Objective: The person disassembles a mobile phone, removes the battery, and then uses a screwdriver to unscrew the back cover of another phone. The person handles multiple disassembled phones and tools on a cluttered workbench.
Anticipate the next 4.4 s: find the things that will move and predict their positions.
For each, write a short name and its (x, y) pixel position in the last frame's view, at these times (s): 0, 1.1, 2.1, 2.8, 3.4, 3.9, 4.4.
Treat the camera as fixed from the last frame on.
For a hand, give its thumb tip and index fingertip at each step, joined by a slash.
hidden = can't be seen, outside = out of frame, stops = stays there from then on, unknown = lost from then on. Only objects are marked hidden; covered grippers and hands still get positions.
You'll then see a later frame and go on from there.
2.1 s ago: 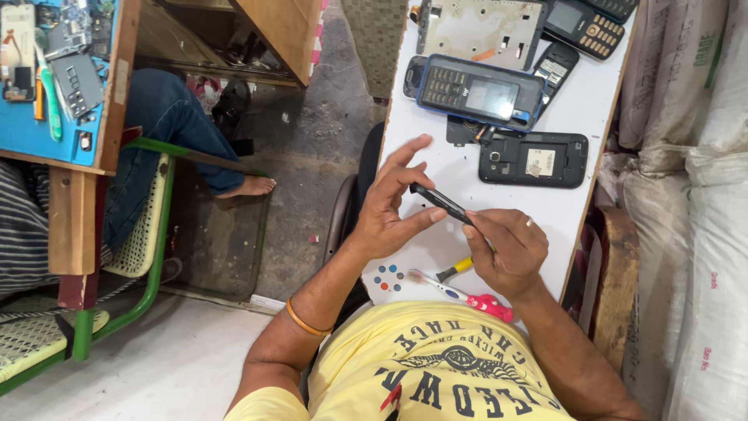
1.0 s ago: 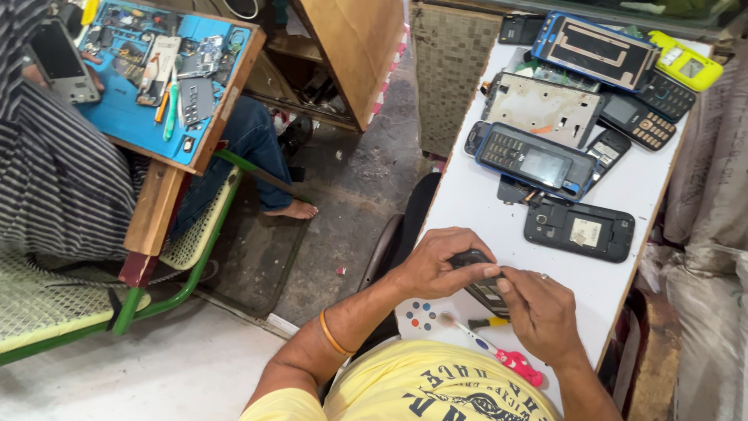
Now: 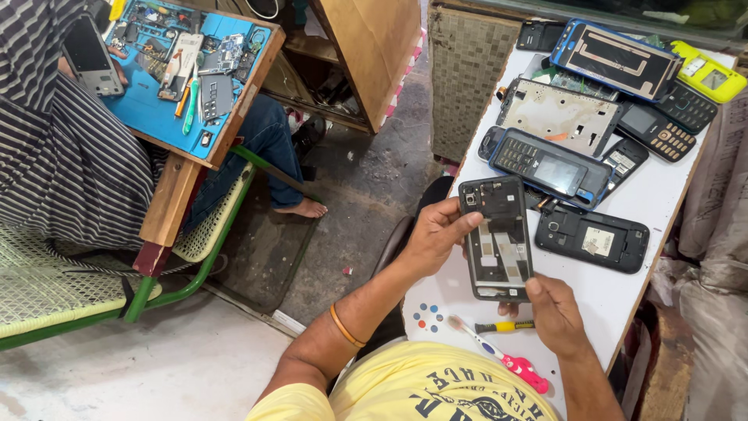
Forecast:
black smartphone with exposed internals and flex cables: (496, 239) (529, 232) (509, 263) (502, 274) (504, 281) (485, 295) (490, 317)
left hand: (474, 217)/(484, 215) (517, 282)/(484, 293) (519, 273)/(482, 283) (501, 246)/(472, 265) (491, 245)/(483, 267) (483, 228)/(492, 244) (517, 260)/(510, 272)
right hand: (533, 282)/(502, 288) (543, 262)/(515, 254) (523, 266)/(503, 257) (539, 273)/(516, 266) (538, 285)/(519, 284) (509, 299)/(503, 316) (540, 284)/(517, 293)

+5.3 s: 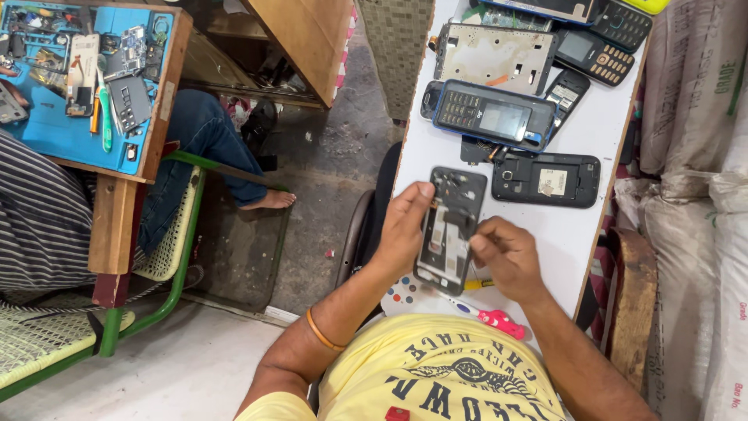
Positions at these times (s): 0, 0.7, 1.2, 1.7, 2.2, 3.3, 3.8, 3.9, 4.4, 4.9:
black smartphone with exposed internals and flex cables: (450, 230) (420, 214) (451, 221) (462, 229) (436, 203) (442, 163) (443, 162) (441, 162) (469, 193) (495, 222)
left hand: (428, 188)/(444, 198) (416, 176)/(443, 188) (426, 182)/(441, 191) (451, 210)/(453, 193) (406, 181)/(420, 169) (415, 192)/(426, 179) (427, 211)/(429, 186) (427, 211)/(429, 185) (442, 228)/(440, 209) (446, 239)/(455, 219)
right hand: (477, 240)/(474, 247) (457, 252)/(459, 256) (470, 250)/(472, 260) (486, 240)/(470, 242) (463, 254)/(456, 241) (512, 215)/(496, 216) (496, 222)/(489, 217) (496, 222)/(491, 217) (500, 220)/(501, 212) (509, 221)/(509, 212)

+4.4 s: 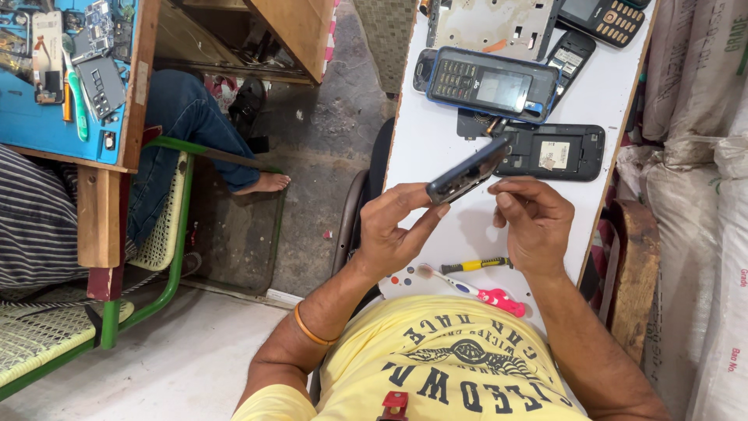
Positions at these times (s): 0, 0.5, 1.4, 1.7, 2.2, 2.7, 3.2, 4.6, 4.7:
black smartphone with exposed internals and flex cables: (470, 171) (497, 200) (450, 176) (461, 173) (436, 164) (446, 156) (491, 186) (476, 186) (454, 166)
left hand: (442, 208)/(439, 189) (447, 220)/(455, 199) (442, 208)/(433, 196) (428, 199)/(431, 185) (427, 193)/(418, 168) (401, 181)/(423, 172) (433, 230)/(447, 213) (426, 211)/(447, 195) (407, 185)/(438, 169)
right hand: (503, 197)/(504, 189) (512, 198)/(512, 188) (477, 213)/(479, 203) (459, 227)/(460, 215) (487, 213)/(490, 202) (498, 209)/(497, 201) (479, 219)/(486, 209) stops

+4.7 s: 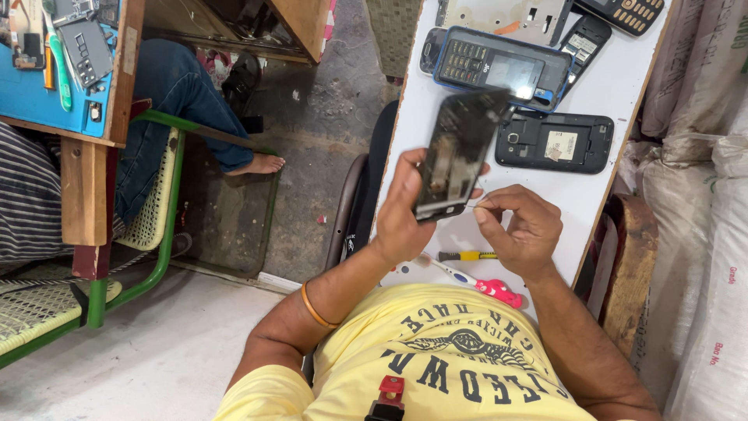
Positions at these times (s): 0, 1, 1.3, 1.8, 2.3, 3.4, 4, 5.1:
black smartphone with exposed internals and flex cables: (459, 154) (460, 159) (469, 170) (472, 173) (484, 145) (481, 151) (489, 157) (490, 157)
left hand: (411, 172)/(443, 156) (429, 181)/(450, 140) (441, 192)/(458, 153) (456, 215)/(462, 152) (453, 225)/(462, 198) (440, 208)/(443, 199) stops
right hand: (479, 211)/(485, 203) (447, 230)/(457, 210) (450, 230)/(464, 214) (449, 231)/(465, 215) (452, 219)/(470, 199) (487, 204)/(490, 191) (492, 191)/(496, 197) (486, 196)/(495, 201)

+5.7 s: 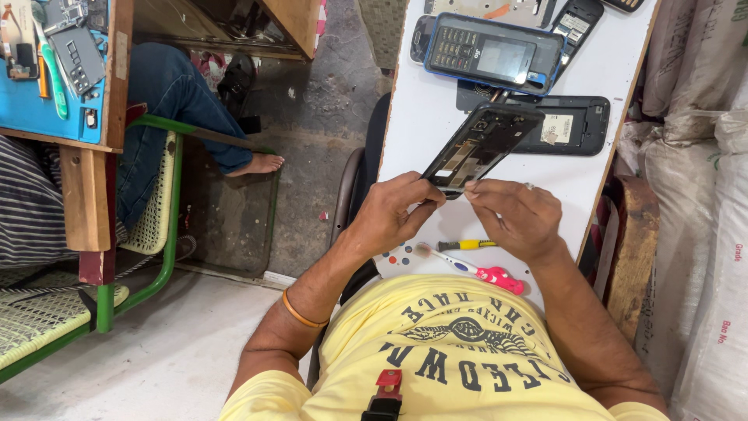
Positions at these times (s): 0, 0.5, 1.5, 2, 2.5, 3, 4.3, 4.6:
black smartphone with exposed internals and flex cables: (480, 150) (457, 124) (465, 133) (458, 134) (506, 117) (550, 156) (503, 221) (503, 221)
black keypad phone: (482, 55) (482, 55) (482, 55) (482, 55) (482, 55) (482, 55) (457, 174) (473, 168)
blue phone back cover: (492, 55) (492, 55) (492, 55) (492, 55) (492, 55) (492, 55) (506, 81) (747, 63)
left hand: (434, 205)/(438, 198) (443, 198)/(443, 176) (451, 194)/(434, 139) (445, 175)/(438, 142) (399, 157)/(389, 128) (427, 132)/(422, 91) (443, 204)/(438, 153) (494, 182)/(498, 133)
right hand: (470, 195)/(477, 198) (468, 190)/(494, 168) (487, 180)/(488, 136) (474, 194)/(480, 136) (502, 181)/(535, 116) (558, 214)/(568, 176) (561, 102)/(562, 99) (711, 130)/(724, 129)

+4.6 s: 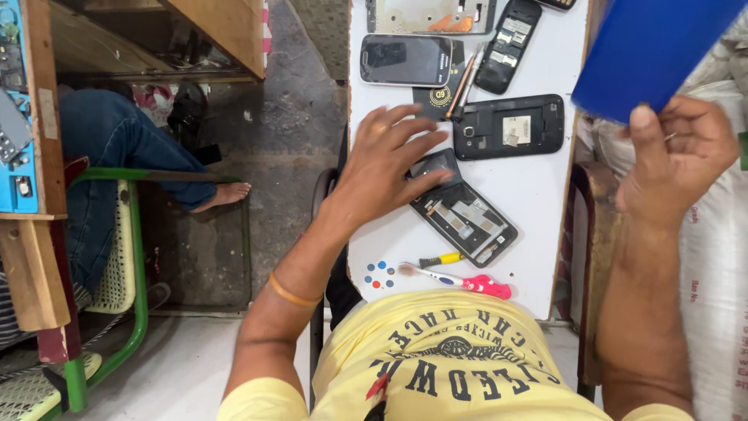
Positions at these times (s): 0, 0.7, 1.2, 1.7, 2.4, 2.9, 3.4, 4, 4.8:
black smartphone with exposed internals and flex cables: (465, 218) (465, 218) (465, 218) (465, 218) (465, 218) (465, 218) (465, 218) (465, 218) (442, 199)
blue phone back cover: (654, 47) (630, 97) (679, 89) (531, 80) (425, 11) (425, 12) (425, 12) (425, 12) hidden
black backless phone with white label in battery bay: (508, 126) (511, 132) (515, 118) (316, 59) (324, 113) (333, 121) (333, 129) (341, 136) (335, 146)
left hand: (446, 184)/(442, 136) (494, 172)/(486, 107) (502, 141)/(496, 96) (287, 77)/(292, 74) (304, 130)/(311, 125) (314, 136)/(309, 118) (312, 141)/(311, 125) (323, 151)/(322, 134) (314, 157)/(317, 139)
right hand: (636, 109)/(648, 107) (622, 166)/(623, 167) (654, 169)/(651, 172) (577, 118)/(585, 116) (481, 28)/(479, 21) (465, 146)/(462, 136) (429, 193)/(427, 155) unknown

